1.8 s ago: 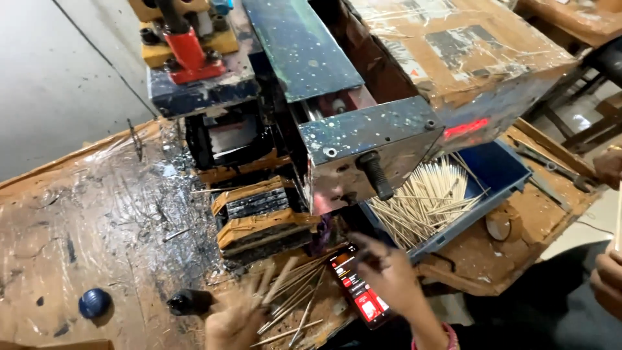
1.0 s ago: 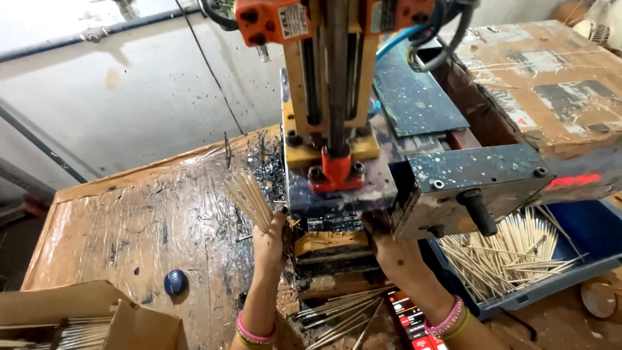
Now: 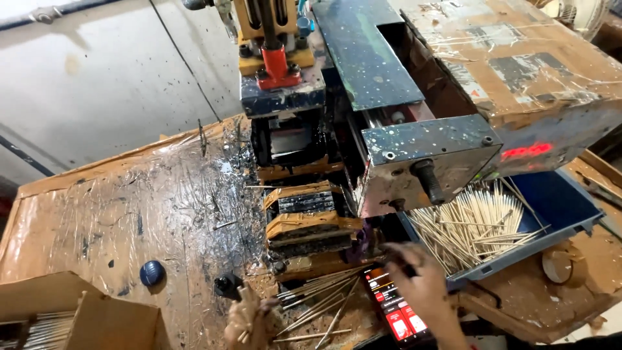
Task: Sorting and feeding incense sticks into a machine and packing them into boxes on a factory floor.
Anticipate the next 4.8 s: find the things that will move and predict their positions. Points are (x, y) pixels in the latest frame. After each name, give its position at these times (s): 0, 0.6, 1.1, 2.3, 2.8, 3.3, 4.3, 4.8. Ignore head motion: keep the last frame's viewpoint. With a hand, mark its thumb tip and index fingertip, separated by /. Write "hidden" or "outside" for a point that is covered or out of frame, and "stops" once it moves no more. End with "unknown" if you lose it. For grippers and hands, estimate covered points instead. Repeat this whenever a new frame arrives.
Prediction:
bundle of wooden sticks: (249, 313) (214, 198) (232, 187) (224, 204) (231, 186) (245, 272) (222, 183) (226, 190)
single wooden stick: hidden hidden hidden (293, 210) (309, 212) (327, 214) hidden hidden
left hand: (272, 299)/(278, 300) (246, 208)/(252, 224) (260, 200)/(259, 209) (247, 215)/(251, 235) (255, 196)/(257, 206) (256, 270)/(262, 261) (251, 195)/(253, 207) (256, 199)/(253, 214)
right hand: (387, 263)/(387, 244) (340, 205)/(320, 195) (352, 212)/(349, 196) (346, 213)/(326, 200) (357, 217)/(347, 201) (375, 225)/(368, 207) (347, 206)/(332, 190) (356, 205)/(354, 192)

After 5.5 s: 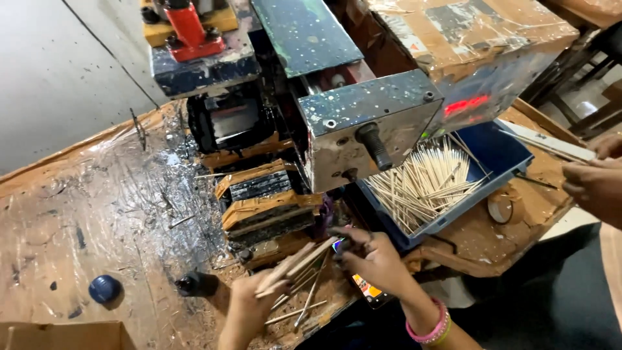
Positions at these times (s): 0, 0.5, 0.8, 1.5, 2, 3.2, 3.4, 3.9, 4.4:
bundle of wooden sticks: (282, 273) (172, 182) (181, 184) (177, 245) (251, 248) (178, 220) (164, 281) (226, 226) (185, 183)
single wooden stick: (311, 257) (253, 183) (278, 186) (333, 193) hidden hidden hidden hidden hidden
single wooden stick: hidden hidden hidden hidden (309, 247) (256, 196) (408, 209) hidden hidden
single wooden stick: hidden hidden hidden hidden hidden hidden (193, 246) (295, 232) (265, 180)
left hand: (273, 280)/(275, 279) (212, 198)/(212, 210) (216, 191)/(213, 205) (203, 242)/(211, 235) (264, 269)/(265, 278) (207, 221)/(214, 211) (200, 273)/(207, 263) (245, 244)/(248, 258) (218, 190)/(225, 203)
right hand: (349, 245)/(344, 228) (313, 186)/(288, 174) (314, 191)/(295, 166) (368, 206)/(364, 191) (340, 236)/(334, 230) (322, 197)/(310, 184) (400, 209)/(394, 197) (339, 223)/(332, 217) (322, 196)/(304, 174)

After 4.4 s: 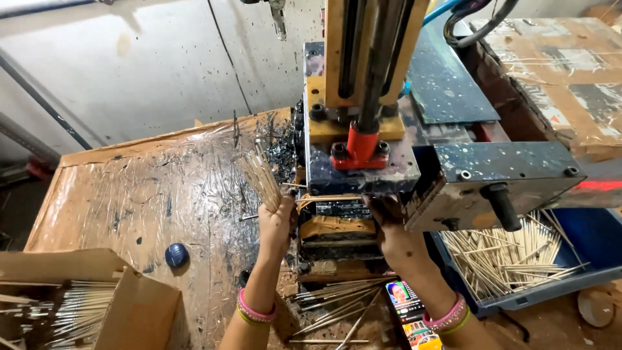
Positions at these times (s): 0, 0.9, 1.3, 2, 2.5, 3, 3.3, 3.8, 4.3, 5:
bundle of wooden sticks: (262, 183) (244, 317) (303, 262) (266, 181) (245, 230) (336, 266) (256, 186) (268, 177) (250, 235) (269, 216)
single wooden stick: (332, 198) (482, 272) hidden hidden hidden hidden hidden hidden hidden hidden
single wooden stick: hidden (267, 289) (354, 268) (358, 240) (361, 220) hidden hidden hidden hidden hidden
single wooden stick: hidden hidden hidden hidden hidden (376, 273) (330, 205) (354, 213) (379, 220) hidden
left hand: (288, 196)/(291, 210) (265, 317)/(269, 312) (308, 275)/(311, 283) (290, 192)/(290, 207) (266, 232)/(274, 226) (330, 281)/(332, 292) (282, 206)/(285, 220) (291, 194)/(289, 208) (270, 235)/(277, 221) (287, 233)/(291, 254)
right hand: (384, 228)/(370, 202) (472, 280)/(477, 264) (389, 267)/(385, 259) (385, 225)/(377, 207) (411, 234)/(410, 222) (407, 272)/(402, 264) (384, 222)/(365, 206) (386, 223)/(378, 205) (434, 249)/(436, 241) (381, 244)/(378, 235)

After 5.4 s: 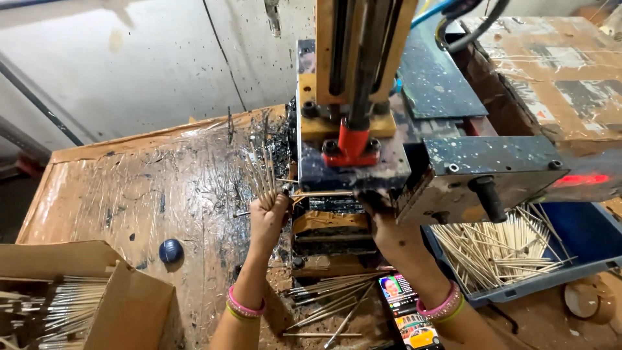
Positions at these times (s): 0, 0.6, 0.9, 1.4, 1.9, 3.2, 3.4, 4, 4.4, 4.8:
bundle of wooden sticks: (262, 179) (232, 191) (244, 184) (254, 176) (253, 177) (263, 268) (261, 277) (266, 293) (267, 304) (244, 247)
single wooden stick: (326, 193) (325, 191) (325, 190) (323, 191) (320, 188) (348, 278) (346, 279) (341, 280) (338, 280) (327, 240)
left hand: (283, 194)/(287, 210) (268, 198)/(271, 215) (274, 193)/(278, 213) (274, 192)/(282, 214) (272, 190)/(274, 212) (293, 283)/(303, 273) (293, 284)/(302, 282) (291, 286)/(297, 280) (292, 285)/(293, 280) (278, 242)/(283, 255)
right hand: (378, 212)/(359, 193) (376, 210)/(369, 200) (378, 209)/(367, 188) (380, 215)/(368, 190) (373, 213)/(362, 190) (413, 296)/(404, 275) (406, 296)/(396, 273) (405, 292)/(392, 274) (404, 290)/(389, 271) (386, 246)/(371, 234)

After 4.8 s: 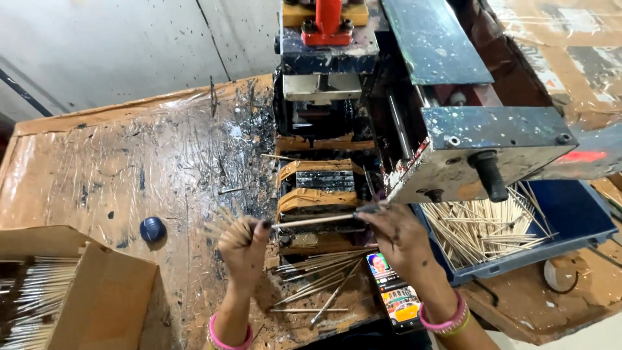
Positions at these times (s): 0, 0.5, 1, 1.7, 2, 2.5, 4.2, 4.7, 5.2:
bundle of wooden sticks: (225, 229) (235, 149) (237, 151) (229, 161) (233, 159) (234, 156) hidden hidden hidden
single wooden stick: (313, 221) (312, 171) (310, 167) (306, 162) (308, 165) (308, 172) hidden hidden hidden
roll of brown packing tape: (562, 274) (562, 274) (562, 274) (562, 274) (562, 274) (562, 274) hidden (567, 299) (450, 233)
left hand: (262, 224)/(267, 237) (266, 168)/(267, 179) (270, 168)/(267, 180) (262, 170)/(269, 185) (263, 169)/(271, 185) (260, 168)/(267, 180) unknown
right hand: (374, 226)/(359, 214) (363, 192)/(355, 176) (360, 197)/(358, 185) (357, 192)/(352, 171) (363, 194)/(354, 171) (361, 194)/(349, 172) (574, 233)/(621, 233) (600, 300)/outside (461, 236)/(512, 192)

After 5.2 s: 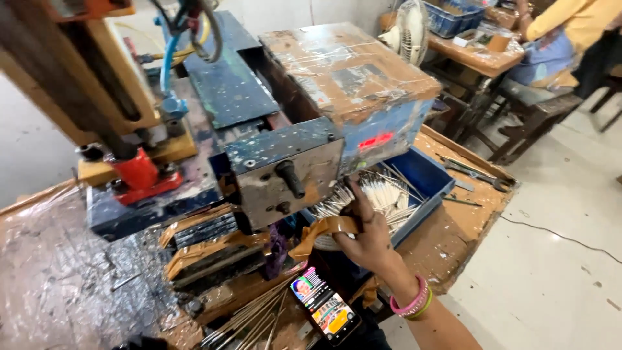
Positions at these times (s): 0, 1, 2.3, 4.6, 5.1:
roll of brown packing tape: (333, 232) (266, 255) hidden hidden (404, 264)
left hand: outside/(97, 327) (163, 285)/(179, 270) (140, 237)/(174, 211) unknown
right hand: (335, 231)/(348, 183) (288, 235)/(282, 228) (284, 184)/(281, 178) (377, 244)/(397, 210) (322, 216)/(356, 174)

